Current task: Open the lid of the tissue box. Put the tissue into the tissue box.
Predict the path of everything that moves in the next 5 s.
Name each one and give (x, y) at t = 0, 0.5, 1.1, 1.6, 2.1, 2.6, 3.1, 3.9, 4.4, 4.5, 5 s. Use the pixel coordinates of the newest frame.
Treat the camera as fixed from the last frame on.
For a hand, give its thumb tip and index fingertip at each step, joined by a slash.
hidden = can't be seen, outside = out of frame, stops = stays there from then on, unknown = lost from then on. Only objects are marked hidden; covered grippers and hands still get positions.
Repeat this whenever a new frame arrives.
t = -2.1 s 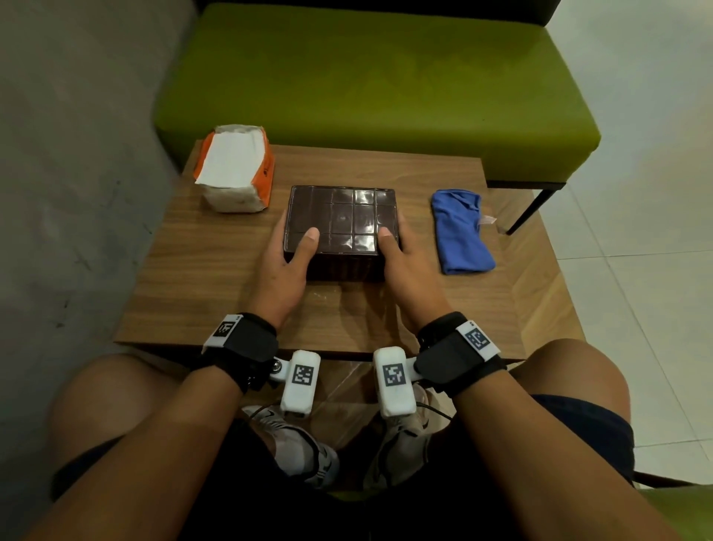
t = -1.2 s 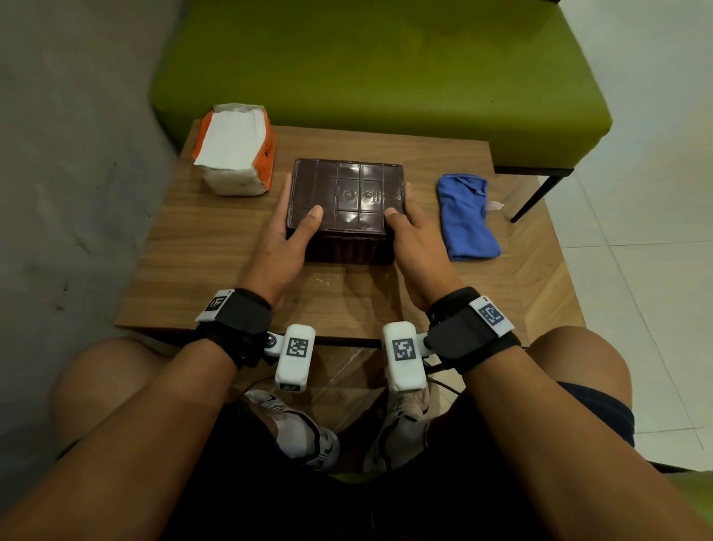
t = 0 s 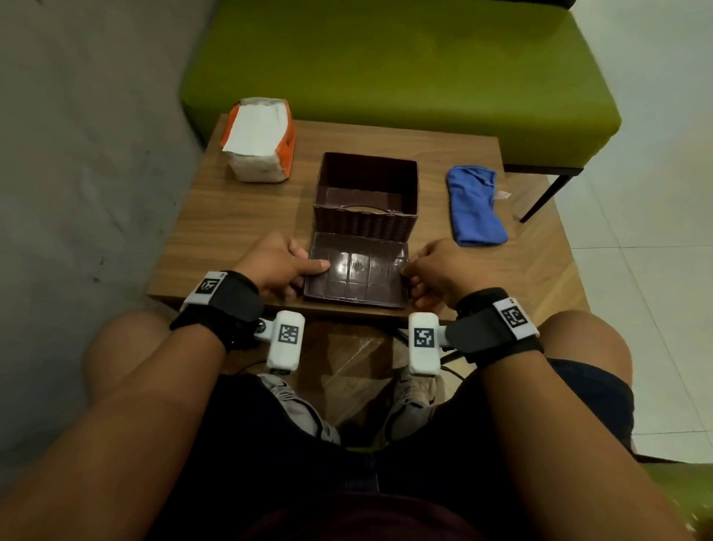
stack of white tissues: (255, 129) (255, 129) (255, 129) (255, 129) (255, 132) (260, 134) (260, 126) (251, 67) (323, 146) (330, 138) (345, 161)
left hand: (328, 265)/(308, 261) (327, 263)/(304, 254) (227, 100)/(229, 109) (235, 109)/(237, 125) (255, 124)/(234, 121) (262, 128)/(247, 120) (262, 123)/(250, 116) (243, 60)/(248, 54) (321, 121)/(322, 120) (315, 102)/(319, 115) (314, 130)/(307, 146)
right hand: (406, 272)/(410, 275) (405, 262)/(417, 261) (292, 111)/(292, 117) (275, 118)/(258, 111) (267, 110)/(264, 121) (280, 112)/(265, 117) (285, 97)/(267, 96) outside/(269, 57) (323, 100)/(332, 128) (339, 95)/(344, 123) (377, 94)/(358, 137)

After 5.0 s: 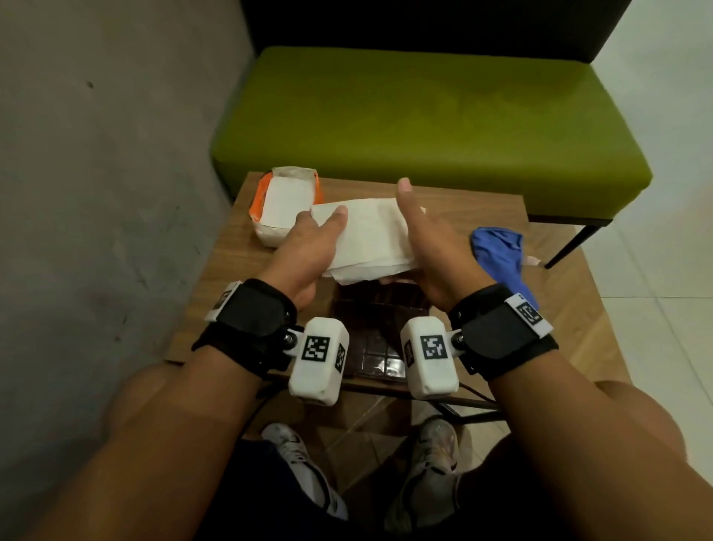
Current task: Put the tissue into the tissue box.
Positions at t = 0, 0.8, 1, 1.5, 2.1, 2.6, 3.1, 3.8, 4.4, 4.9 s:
stack of white tissues: (369, 238) (377, 249) (383, 237) (385, 237) (388, 246) (377, 240) (380, 244) (363, 240) (368, 244) (378, 245)
single white tissue: hidden hidden hidden hidden hidden hidden (391, 237) (445, 200) (379, 240) hidden
left hand: (339, 206)/(331, 217) (377, 224)/(378, 235) (378, 209)/(380, 212) (386, 215)/(375, 205) (376, 216)/(380, 211) (358, 218)/(360, 209) (357, 222)/(359, 211) (342, 220)/(347, 216) (356, 213)/(365, 210) (359, 221)/(359, 210)
right hand: (404, 178)/(383, 212) (393, 193)/(388, 202) (420, 190)/(389, 204) (418, 197)/(395, 218) (408, 204)/(391, 229) (411, 205)/(398, 219) (419, 202)/(419, 210) (445, 175)/(447, 179) (388, 212)/(391, 218) (408, 208)/(409, 220)

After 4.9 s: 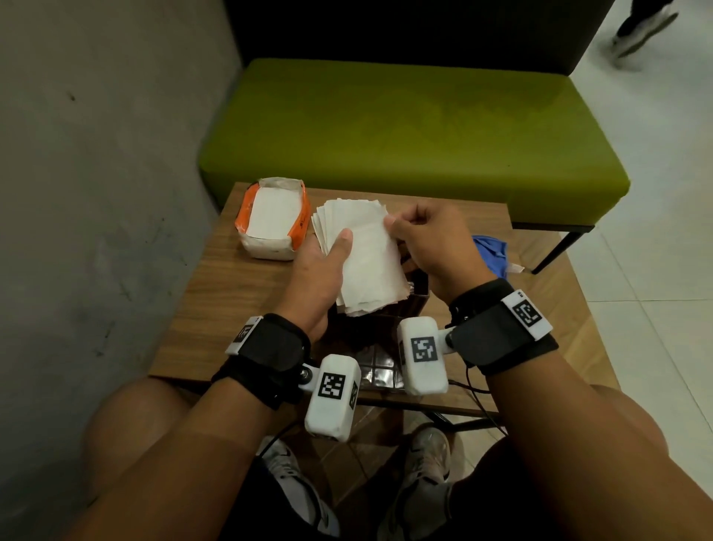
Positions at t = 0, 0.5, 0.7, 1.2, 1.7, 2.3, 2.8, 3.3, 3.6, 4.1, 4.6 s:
stack of white tissues: (362, 255) (367, 253) (365, 245) (362, 239) (365, 244) (351, 239) (349, 235) (353, 238) (360, 234) (362, 240) (368, 247)
left hand: (344, 232)/(344, 221) (348, 229)/(348, 218) (355, 221)/(353, 210) (344, 216)/(348, 207) (348, 218)/(348, 210) (333, 217)/(331, 212) (329, 213)/(329, 210) (338, 215)/(335, 211) (368, 247)/(324, 199) (358, 261)/(348, 210) (368, 287)/(354, 209)
right hand: (391, 219)/(393, 230) (403, 182)/(402, 207) (365, 212)/(374, 219) (396, 208)/(408, 229) (397, 221)/(399, 233) (389, 241)/(400, 253) (387, 253)/(397, 260) (373, 216)/(379, 231) (379, 218)/(381, 234) (394, 211)/(387, 215) (393, 216)/(386, 193)

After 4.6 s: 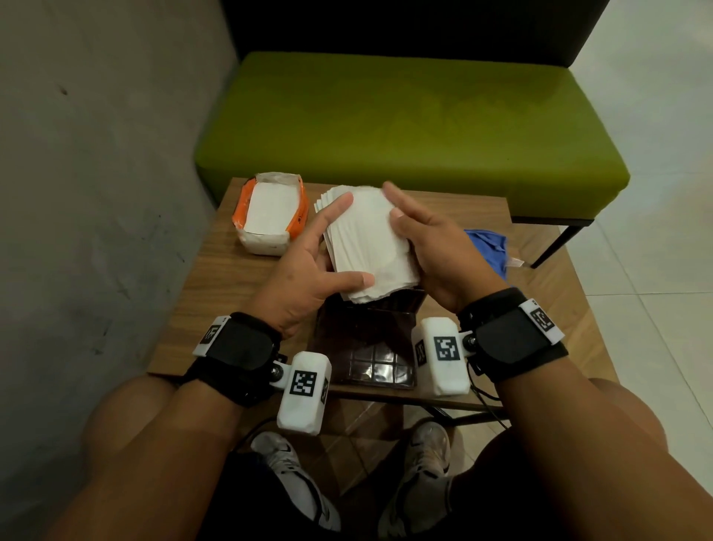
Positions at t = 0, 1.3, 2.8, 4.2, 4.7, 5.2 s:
stack of white tissues: (367, 242) (363, 225) (361, 233) (371, 242) (370, 250) (372, 255)
left hand: (368, 282)/(352, 203) (340, 225)/(354, 210) (342, 244)/(346, 220) (335, 234)/(340, 216) (333, 234)/(337, 219) (333, 220)/(343, 227)
right hand: (392, 211)/(385, 187) (396, 195)/(398, 211) (395, 192)/(392, 225) (395, 224)/(391, 227) (389, 236)/(395, 227) (397, 220)/(404, 225)

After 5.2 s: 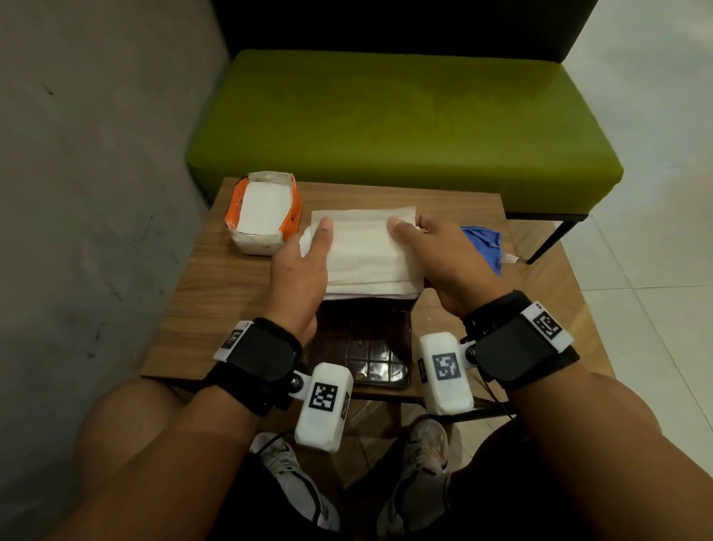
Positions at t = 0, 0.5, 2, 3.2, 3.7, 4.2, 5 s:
stack of white tissues: (365, 253) (372, 238) (366, 247) (368, 262) (377, 263) stops
stack of white tissues: (264, 207) (264, 207) (264, 207) (264, 207) (264, 207) (264, 207) (243, 194)
left hand: (325, 219)/(335, 226) (335, 234)/(343, 226) (339, 253)/(340, 221) (351, 278)/(347, 254) (345, 280)/(349, 244) (292, 215)/(288, 234) (263, 210)/(247, 207)
right hand: (389, 218)/(397, 223) (404, 198)/(410, 208) (401, 248)/(390, 220) (406, 263)/(388, 247) (419, 263)/(415, 246) (406, 206)/(406, 216) (281, 218)/(280, 202)

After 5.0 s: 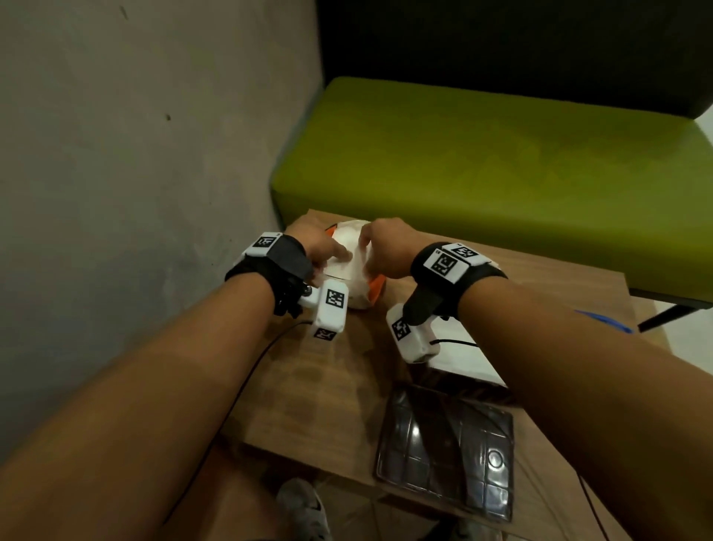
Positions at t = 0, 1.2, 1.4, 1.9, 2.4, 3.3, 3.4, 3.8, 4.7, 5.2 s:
stack of white tissues: (348, 254) (345, 236) (334, 202) (482, 345) (532, 409) (514, 370) (516, 378) (520, 375) (521, 365) (552, 384)
left hand: (351, 259)/(335, 254) (333, 243)/(334, 229) (324, 214)/(322, 199) (457, 298)/(454, 271) (504, 316)/(480, 304) (442, 314)/(443, 310) (448, 307)/(448, 304) (463, 307)/(444, 293) (470, 322)/(465, 311) (469, 292)/(492, 312)
right hand: (368, 270)/(368, 250) (395, 235)/(385, 224) (405, 219)/(389, 209) (479, 271)/(460, 281) (518, 323)/(499, 318) (531, 346)/(527, 330) (538, 332)/(515, 329) (543, 336)/(520, 329) (595, 318)/(590, 305) (584, 301)/(545, 306)

